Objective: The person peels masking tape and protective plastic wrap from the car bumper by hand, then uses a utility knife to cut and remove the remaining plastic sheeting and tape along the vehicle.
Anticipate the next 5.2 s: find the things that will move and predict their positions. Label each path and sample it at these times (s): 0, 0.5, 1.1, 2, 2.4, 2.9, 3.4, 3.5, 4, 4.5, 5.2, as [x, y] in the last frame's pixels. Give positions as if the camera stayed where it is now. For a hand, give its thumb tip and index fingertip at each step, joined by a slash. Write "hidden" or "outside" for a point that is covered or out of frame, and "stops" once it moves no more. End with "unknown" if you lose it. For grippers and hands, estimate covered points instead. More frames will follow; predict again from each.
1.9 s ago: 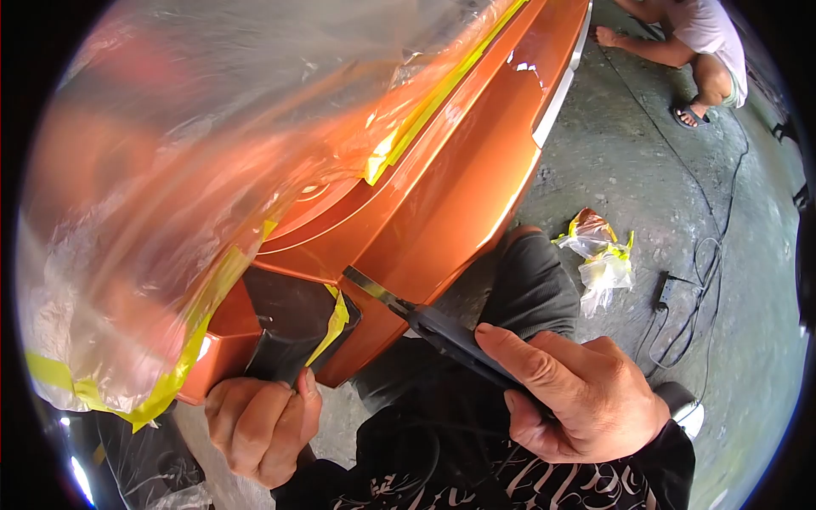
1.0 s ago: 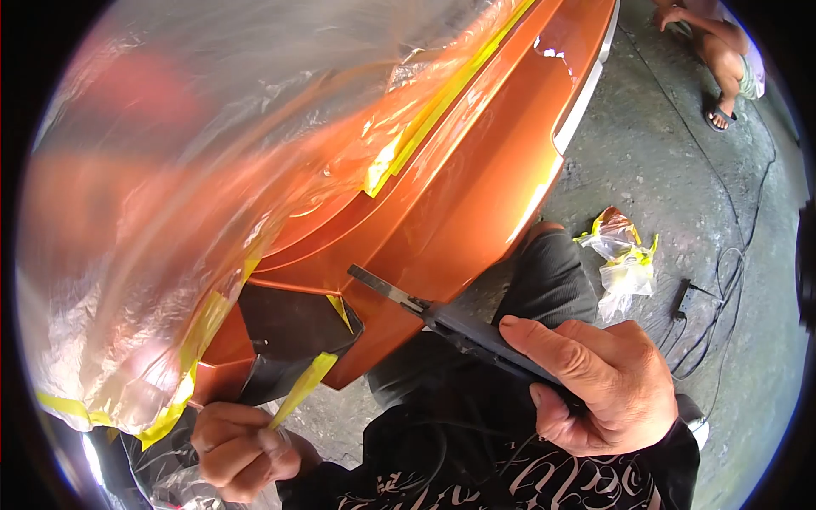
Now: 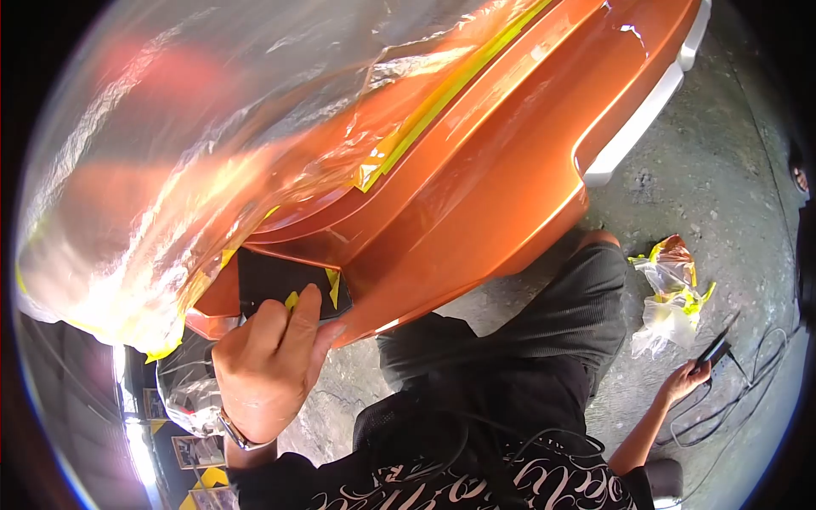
black utility knife: [713, 351] [698, 359] [692, 355] [694, 351] [616, 425] stops
strip of yellow masking tape: [292, 301] [333, 284] [338, 273] [254, 402] [269, 381] [374, 379] [376, 372] [378, 373] [345, 377] [242, 402] [208, 365]
left hand: [328, 331]/[308, 291] [324, 313]/[318, 297] [331, 297]/[323, 302] [245, 401]/[238, 408] [260, 375]/[265, 379] [369, 362]/[368, 366] [371, 354]/[372, 360] [372, 354]/[372, 359] [331, 353]/[337, 353] [204, 383]/[226, 380] [180, 352]/[185, 346]
right hand: [695, 360]/[707, 359] [677, 360]/[687, 366] [676, 355]/[686, 365] [678, 354]/[693, 366] [604, 370]/[634, 329] [383, 331]/[336, 304] [394, 356]/[337, 332] [394, 353]/[337, 327] [329, 314]/[264, 302] [213, 309]/[128, 311] [655, 306]/[669, 301]

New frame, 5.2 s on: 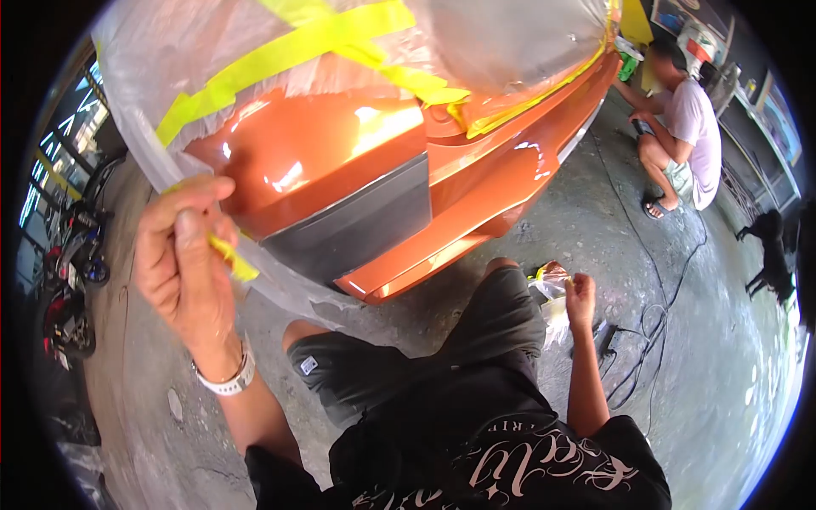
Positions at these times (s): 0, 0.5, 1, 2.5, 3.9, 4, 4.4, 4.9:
strip of yellow masking tape: [229, 255] [308, 340] [428, 333] hidden hidden hidden hidden hidden
crumpled wad of plastic and yellow tape: [552, 300] [552, 300] [552, 300] [552, 300] [552, 300] [552, 300] [577, 279] [496, 344]
left hand: [177, 214]/[199, 204] [303, 328]/[302, 314] [437, 338]/[430, 338] [461, 375]/[476, 376] [476, 340]/[488, 341] [478, 340]/[487, 344] [480, 351]/[491, 333] [476, 346]/[478, 334]
right hand: [566, 280]/[574, 275] [529, 270]/[538, 265] [501, 319]/[504, 316] [523, 235]/[534, 212] [575, 344]/[592, 339] [579, 339]/[598, 331] [538, 311]/[544, 301] [486, 339]/[499, 313]

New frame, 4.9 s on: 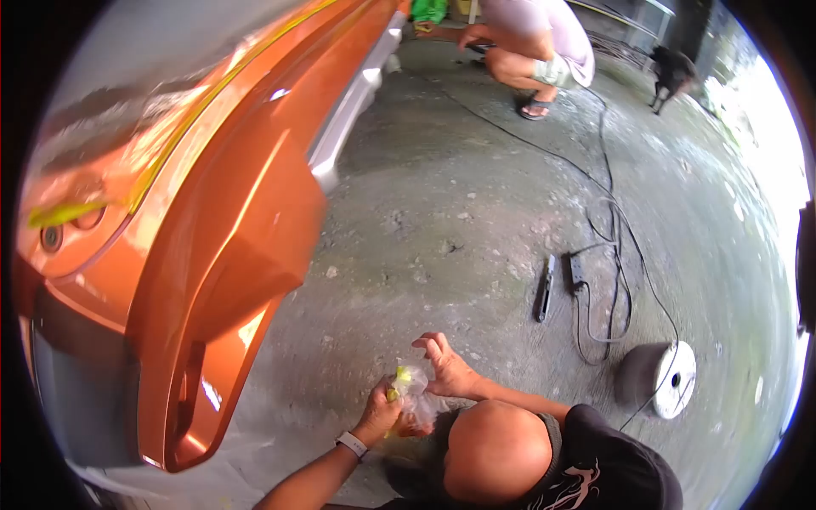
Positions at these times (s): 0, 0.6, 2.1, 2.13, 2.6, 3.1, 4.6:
black utility knife: [546, 288] [546, 288] [532, 285] [530, 287] [613, 353] [762, 189] [684, 54]
crumpled wad of plastic and yellow tape: [411, 400] [381, 408] [365, 417] [366, 412] [522, 411] hidden [579, 12]
left hand: [409, 393]/[404, 376] [384, 413]/[349, 367] [386, 407]/[387, 395] [391, 399]/[393, 386] [506, 344]/[501, 402] [634, 59]/[669, 101] [591, 17]/[578, 20]
right hand: [415, 379]/[410, 343] [382, 386]/[371, 385] [527, 300]/[535, 291] [524, 303]/[529, 294] [553, 402]/[580, 383] [740, 247]/[716, 224] [689, 61]/[688, 64]

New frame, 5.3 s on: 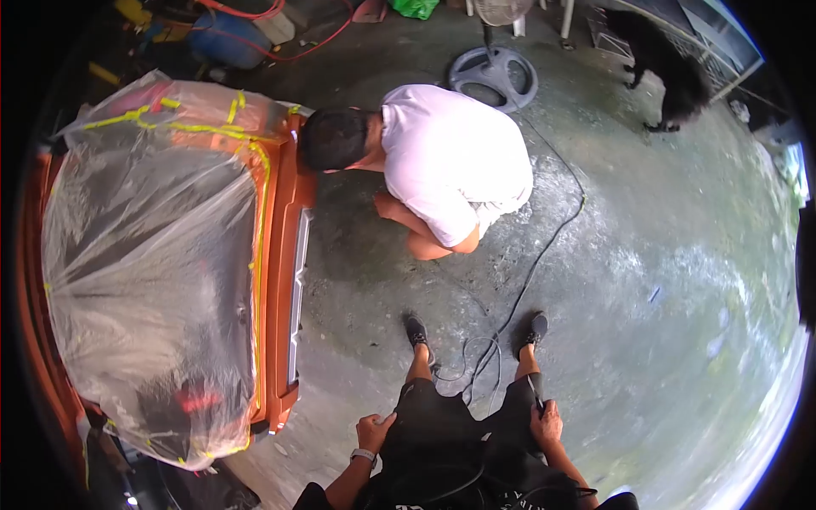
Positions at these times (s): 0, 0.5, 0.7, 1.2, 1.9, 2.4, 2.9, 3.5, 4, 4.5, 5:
black utility knife: [538, 402] [511, 382] [423, 369] [396, 354] [567, 293] [512, 326] [534, 330] [552, 319] [554, 316] [548, 315] [557, 313]
crumpled wad of plastic and yellow tape: [380, 422] [400, 411] [418, 370] [461, 342] hidden hidden hidden hidden hidden hidden hidden
left hand: [393, 415]/[381, 427] [367, 400]/[378, 414] [369, 375]/[374, 374] [395, 380]/[378, 363] [401, 452]/[407, 444] [464, 430]/[463, 427] [432, 446]/[435, 443] [450, 435]/[448, 431] [453, 429]/[451, 427] stops
right hand: [531, 408]/[542, 407] [502, 389]/[515, 386] [413, 384]/[421, 367] [390, 379]/[398, 368] [563, 318]/[569, 302] [505, 344]/[516, 328] [524, 350]/[537, 333] [545, 341]/[555, 322] [545, 339]/[557, 321] [540, 338]/[552, 321] [552, 336]/[563, 319]

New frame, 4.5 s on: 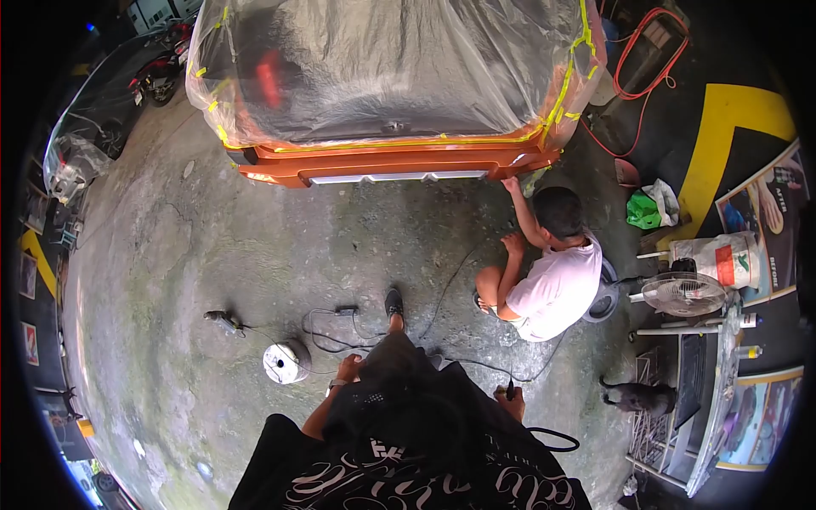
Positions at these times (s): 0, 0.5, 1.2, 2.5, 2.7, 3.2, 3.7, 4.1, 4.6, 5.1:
black utility knife: [510, 389] [507, 394] [500, 392] [340, 250] [296, 235] [268, 151] [218, 132] [211, 126] [231, 132] [227, 130]
crumpled wad of plastic and yellow tape: hidden hidden hidden [392, 300] [354, 288] [300, 253] stops
large clear plastic sheet with yellow tape: [389, 70] [389, 70] [389, 70] [389, 70] [389, 70] [355, 48] [342, 36] [339, 28] [342, 25] [343, 33]
left hand: [364, 360]/[358, 358] [365, 360]/[359, 356] [361, 358]/[354, 354] [218, 186]/[223, 189] [210, 171]/[214, 173] [221, 139]/[225, 139] [214, 133]/[218, 136] [214, 136]/[216, 136] [227, 144]/[228, 145] [226, 140]/[229, 140]
right hand: [495, 391]/[505, 393] [491, 398]/[502, 400] [487, 395]/[497, 396] [336, 260]/[342, 250] [294, 245]/[297, 231] [267, 160]/[266, 157] [219, 136]/[219, 130] [213, 129]/[212, 124] [232, 134]/[232, 130] [230, 130]/[229, 126]

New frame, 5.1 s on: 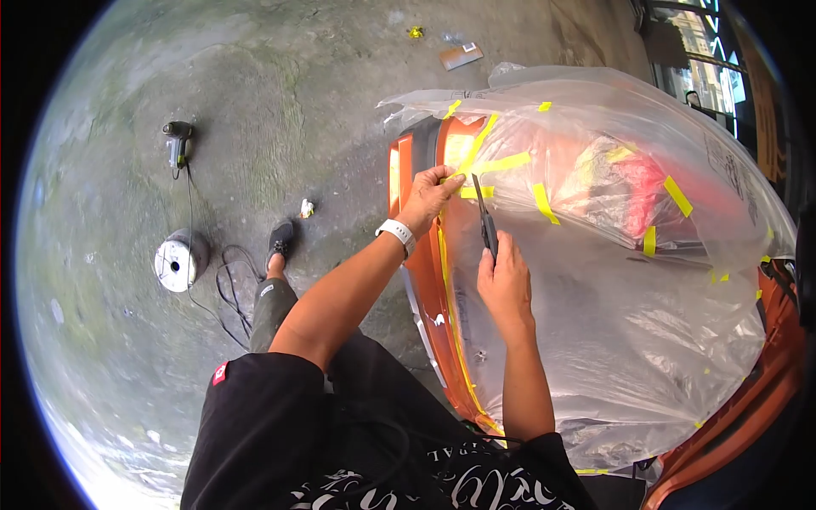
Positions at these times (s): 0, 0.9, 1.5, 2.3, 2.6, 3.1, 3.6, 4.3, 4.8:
black utility knife: [488, 229] [467, 191] [479, 239] [476, 270] [468, 278] [479, 288] [463, 258] [453, 276] [450, 280]
large clear plastic sheet with yellow tape: [606, 261] [606, 275] [601, 281] [584, 302] [556, 301] [511, 264] [491, 268] [489, 266] [494, 274]
left hand: [464, 179]/[464, 180] [447, 188]/[447, 186] [450, 194]/[452, 188] [420, 201]/[421, 194] [447, 233]/[445, 213] [438, 208]/[442, 205] [456, 204]/[463, 199] [443, 203]/[453, 199] [447, 240]/[456, 233]
right hand: [487, 251]/[497, 234] [475, 221]/[481, 213] [480, 261]/[487, 252] [476, 290]/[484, 276] [466, 296]/[478, 284] [474, 301]/[486, 295] [455, 275]/[464, 268] [445, 290]/[456, 284] [442, 295]/[452, 290]

